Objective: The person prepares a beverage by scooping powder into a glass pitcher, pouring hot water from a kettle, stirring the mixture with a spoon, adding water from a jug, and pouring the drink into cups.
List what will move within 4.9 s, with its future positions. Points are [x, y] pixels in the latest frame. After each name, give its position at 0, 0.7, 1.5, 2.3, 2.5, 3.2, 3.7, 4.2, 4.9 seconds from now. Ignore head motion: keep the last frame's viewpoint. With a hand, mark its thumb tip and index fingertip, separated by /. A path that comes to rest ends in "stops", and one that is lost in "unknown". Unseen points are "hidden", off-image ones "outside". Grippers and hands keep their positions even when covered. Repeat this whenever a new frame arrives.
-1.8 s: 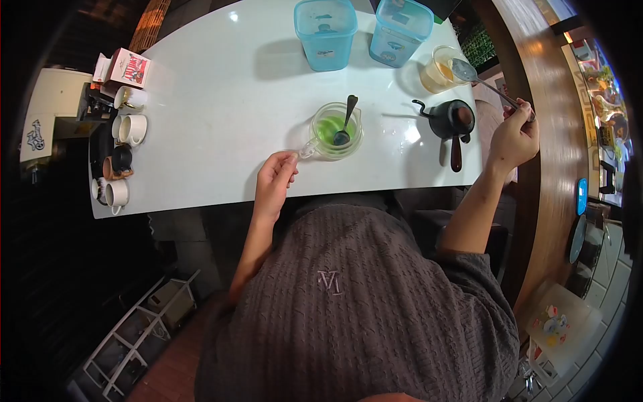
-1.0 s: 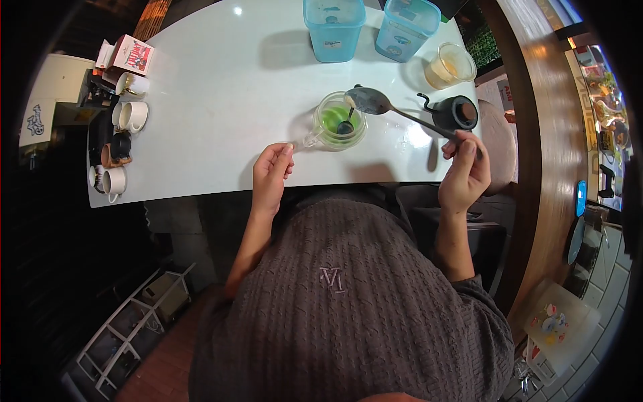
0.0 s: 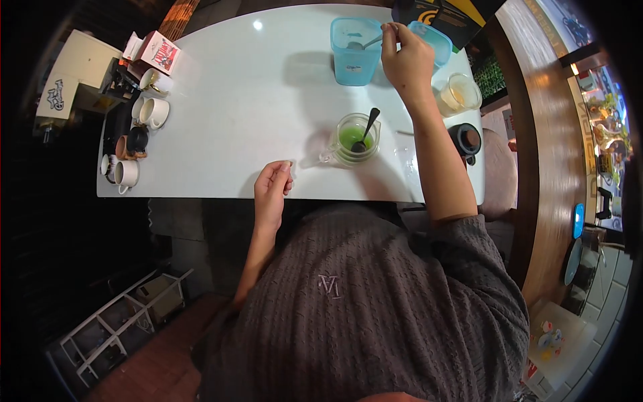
large metal spoon: [372, 42] [373, 42] [407, 36] [412, 131] [428, 78] [377, 47] [384, 46] stops
black gooseneck kettle: [464, 141] [464, 141] [464, 141] [464, 141] [464, 141] [464, 141] [464, 141] [458, 138] [435, 112]
left hand: [287, 166]/[293, 165] [281, 160]/[289, 160] [288, 163]/[293, 164] [295, 162]/[300, 163] [293, 161]/[298, 162] [278, 166]/[285, 165] [325, 160]/[328, 153] [331, 152]/[337, 153] [333, 159]/[339, 165]
right hand: [386, 28]/[386, 27] [392, 28]/[392, 35] [456, 37]/[447, 37] [467, 150]/[459, 142] [477, 111]/[470, 98] [382, 45]/[392, 44] [474, 163]/[476, 168] [467, 162]/[454, 163] [454, 155]/[441, 155]

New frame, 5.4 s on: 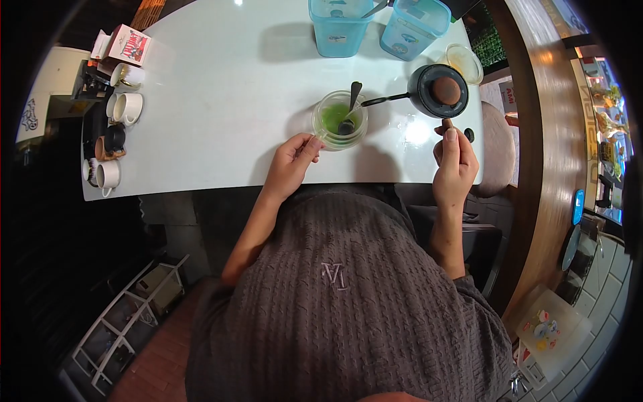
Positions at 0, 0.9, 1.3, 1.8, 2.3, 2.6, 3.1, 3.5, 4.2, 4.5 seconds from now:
black gooseneck kettle: [438, 91] [449, 89] [448, 93] [452, 97] [449, 97] [450, 94] [449, 86] [444, 82] [441, 97] [446, 102]
right hand: [451, 131]/[438, 128] [457, 127]/[445, 120] [458, 131]/[447, 125] [459, 135]/[446, 131] [459, 133]/[444, 129] [458, 130]/[445, 126] [460, 122]/[446, 117] [457, 121]/[445, 115] [452, 134]/[442, 127] [456, 138]/[445, 131]

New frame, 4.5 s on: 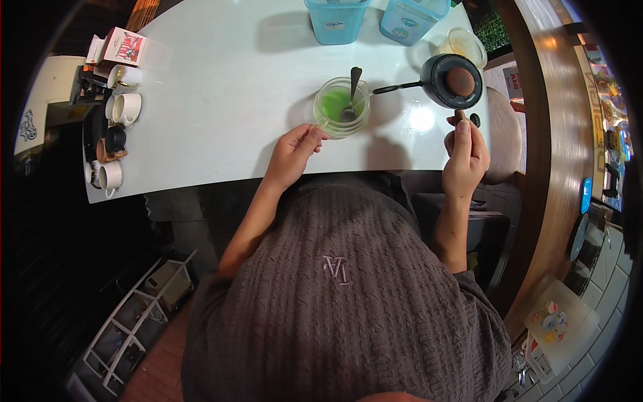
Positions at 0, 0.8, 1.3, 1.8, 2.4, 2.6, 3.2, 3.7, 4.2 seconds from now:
black gooseneck kettle: [451, 81] [451, 82] [445, 84] [449, 72] [452, 61] [453, 61] [440, 91] [449, 102] [447, 99]
left hand: [317, 129]/[326, 139] [317, 129]/[327, 139] [319, 130]/[326, 141] [317, 129]/[326, 140] [316, 129]/[326, 139] [317, 129]/[326, 140] [316, 129]/[326, 139] [310, 123]/[319, 132] [311, 121]/[318, 127]
right hand: [462, 123]/[451, 116] [464, 124]/[450, 119] [457, 126]/[446, 120] [462, 114]/[449, 110] [465, 104]/[453, 98] [467, 103]/[453, 99] [459, 121]/[442, 113] [459, 127]/[445, 123] [436, 121]/[460, 106]

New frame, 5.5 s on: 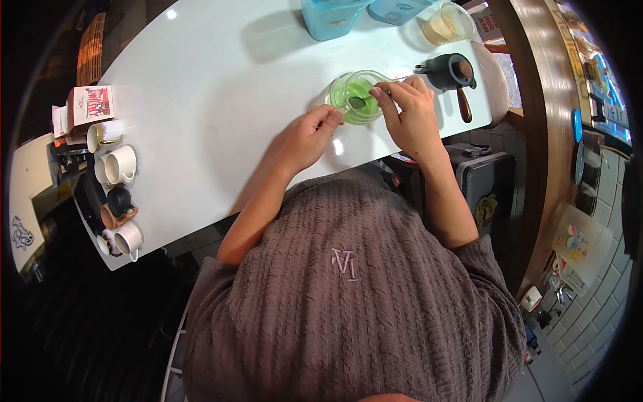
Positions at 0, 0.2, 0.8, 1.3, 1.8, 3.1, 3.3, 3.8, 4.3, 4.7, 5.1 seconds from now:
glass pitcher: [358, 97] [357, 96] [357, 97] [338, 113] [340, 121] [326, 110] [324, 106] [347, 94] [370, 92] [380, 94] [387, 90]
small metal spoon: [370, 96] [375, 90] [370, 86] [362, 103] [353, 126] [354, 109] [349, 96] [372, 68] [398, 63] [409, 71] [422, 85]
left hand: [338, 115]/[340, 121] [337, 111]/[338, 119] [336, 113]/[331, 129] [316, 134]/[314, 148] [318, 142]/[322, 156] [305, 143]/[313, 154] [296, 138]/[307, 153] [308, 118]/[317, 138] [334, 107]/[340, 130] [353, 111]/[356, 120] [359, 107]/[357, 120]
right hand: [377, 94]/[378, 88] [380, 89]/[381, 84] [380, 93]/[378, 87] [365, 109]/[365, 103] [364, 125]/[361, 117] [368, 100]/[365, 97] [357, 86]/[357, 81] [392, 64]/[384, 56] [421, 66]/[411, 55] [430, 78]/[422, 65] [436, 80]/[435, 70]

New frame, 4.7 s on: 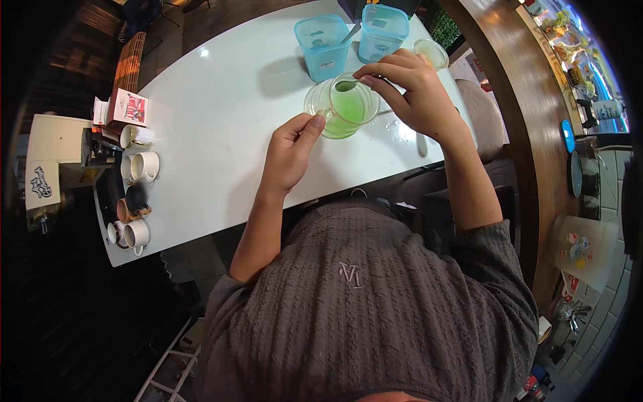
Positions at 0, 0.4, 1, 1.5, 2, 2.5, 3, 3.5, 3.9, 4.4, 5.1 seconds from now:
glass pitcher: [342, 106] [348, 103] [314, 97] [337, 100] [338, 102] [333, 108] [324, 103] [316, 109] [269, 119] [234, 133] [251, 139]
small metal spoon: [356, 82] [372, 96] [338, 96] [351, 76] [362, 104] [349, 89] [345, 101] [335, 93] [296, 120] [254, 122] [262, 128]
left hand: [320, 117]/[327, 129] [325, 115]/[328, 129] [290, 102]/[296, 120] [303, 106]/[308, 129] [311, 117]/[314, 135] [294, 119]/[297, 139] [294, 122]/[301, 137] [296, 128]/[301, 145] [261, 140]/[268, 149] [227, 154]/[233, 166] [239, 160]/[248, 172]
right hand: [370, 84]/[365, 77] [379, 87]/[380, 82] [342, 85]/[343, 80] [360, 76]/[356, 68] [374, 88]/[373, 86] [356, 80]/[354, 77] [355, 85]/[357, 86] [344, 92]/[343, 91] [298, 108]/[298, 107] [251, 128]/[248, 123] [265, 143]/[258, 135]

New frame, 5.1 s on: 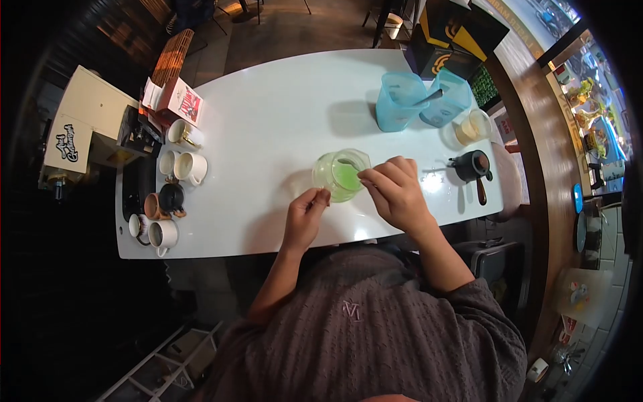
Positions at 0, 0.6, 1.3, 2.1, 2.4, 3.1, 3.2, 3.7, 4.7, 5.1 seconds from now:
glass pitcher: [341, 175] [384, 177] [372, 182] [344, 178] [368, 187] [482, 276] [484, 287] [440, 306] [339, 331] [354, 336]
small metal spoon: [356, 168] [428, 197] [441, 181] [439, 183] [440, 183] [440, 183] [440, 183] [440, 183] hidden hidden
translucent plastic jug with cartoon print: [583, 296] [583, 296] [583, 296] [583, 296] [583, 296] [581, 295] [583, 291] [589, 289] [434, 297] [445, 306]
left hand: [327, 192]/[329, 205] [363, 192]/[364, 207] [350, 199]/[351, 214] [322, 195]/[324, 206] [343, 195]/[338, 210] [465, 278]/[452, 292] [468, 289]/[455, 303] [418, 316]/[406, 329] [323, 343]/[320, 352] [332, 346]/[331, 355]
right hand: [368, 184]/[367, 177] [443, 219]/[448, 213] [453, 198]/[452, 196] [448, 200]/[451, 199] [484, 229]/[483, 229] [588, 339]/[584, 335] [590, 338]/[586, 327] unknown

